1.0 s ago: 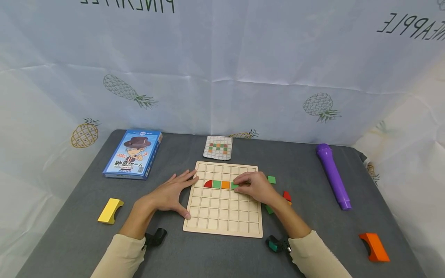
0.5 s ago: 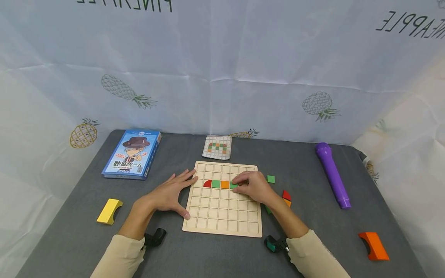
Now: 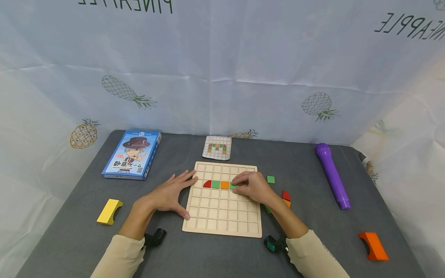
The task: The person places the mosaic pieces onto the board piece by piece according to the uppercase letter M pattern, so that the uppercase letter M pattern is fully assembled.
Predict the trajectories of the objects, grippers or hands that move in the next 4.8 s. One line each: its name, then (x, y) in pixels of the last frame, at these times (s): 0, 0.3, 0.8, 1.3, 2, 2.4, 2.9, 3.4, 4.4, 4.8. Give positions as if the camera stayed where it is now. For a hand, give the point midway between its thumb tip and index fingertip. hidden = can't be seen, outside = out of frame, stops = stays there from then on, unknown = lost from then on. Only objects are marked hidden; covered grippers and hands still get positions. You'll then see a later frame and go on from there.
red quarter-circle tile: (286, 195) (286, 195) (286, 195) (286, 195) (286, 195) (286, 196) (286, 197) (286, 198) (288, 190) (277, 189)
right hand: (232, 190) (232, 191) (244, 190) (268, 192) (285, 197) (284, 198) (284, 200) (285, 201) (286, 194) (276, 192)

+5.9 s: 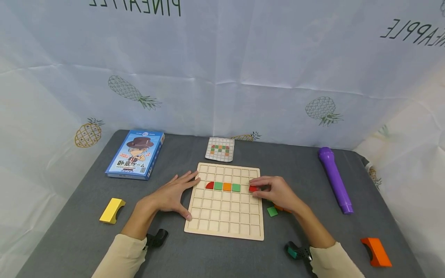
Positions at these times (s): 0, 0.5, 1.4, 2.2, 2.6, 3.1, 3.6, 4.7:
right hand: (251, 192) (244, 192) (243, 194) (243, 194) (248, 189) (265, 185) (274, 186) (274, 187)

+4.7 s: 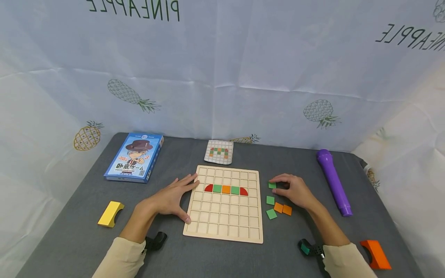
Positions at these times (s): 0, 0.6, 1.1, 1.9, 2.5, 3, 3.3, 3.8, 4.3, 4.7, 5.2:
green square tile: (272, 185) (273, 184) (268, 184) (240, 188) (219, 195) (210, 197) stops
right hand: (272, 189) (273, 187) (269, 188) (240, 192) (218, 199) (208, 201) stops

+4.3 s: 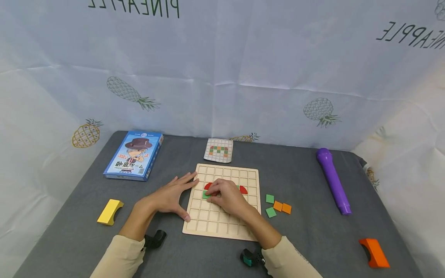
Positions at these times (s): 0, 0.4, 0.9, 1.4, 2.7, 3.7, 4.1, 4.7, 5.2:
right hand: (204, 200) (204, 200) (205, 200) (218, 192) (279, 200) (285, 211) (285, 211) (286, 211) (288, 206)

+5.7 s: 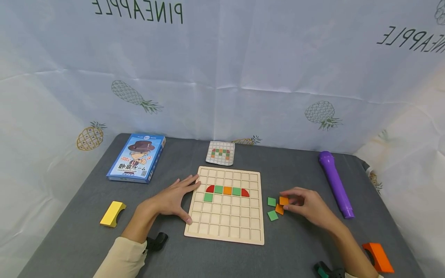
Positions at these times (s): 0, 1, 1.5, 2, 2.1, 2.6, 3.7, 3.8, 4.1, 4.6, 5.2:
orange square tile: (284, 201) (240, 206) (222, 207) (212, 207) (211, 207) (208, 207) stops
right hand: (283, 204) (238, 210) (220, 212) (210, 211) (208, 212) (206, 212) (205, 212) (205, 212) (205, 212) (210, 210) (237, 208)

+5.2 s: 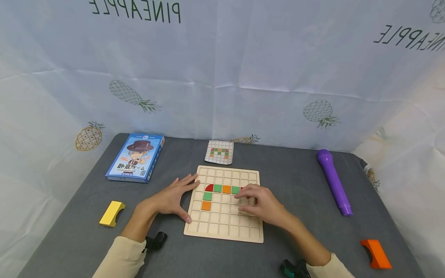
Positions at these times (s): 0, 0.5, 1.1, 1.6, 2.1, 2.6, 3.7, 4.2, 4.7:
green square tile: (270, 200) (270, 200) (270, 200) (271, 201) (270, 203) (272, 204) (271, 198) (258, 199) (244, 199)
right hand: (237, 207) (263, 202) (272, 206) (270, 208) (270, 209) (269, 209) (271, 202) (259, 203) (244, 203)

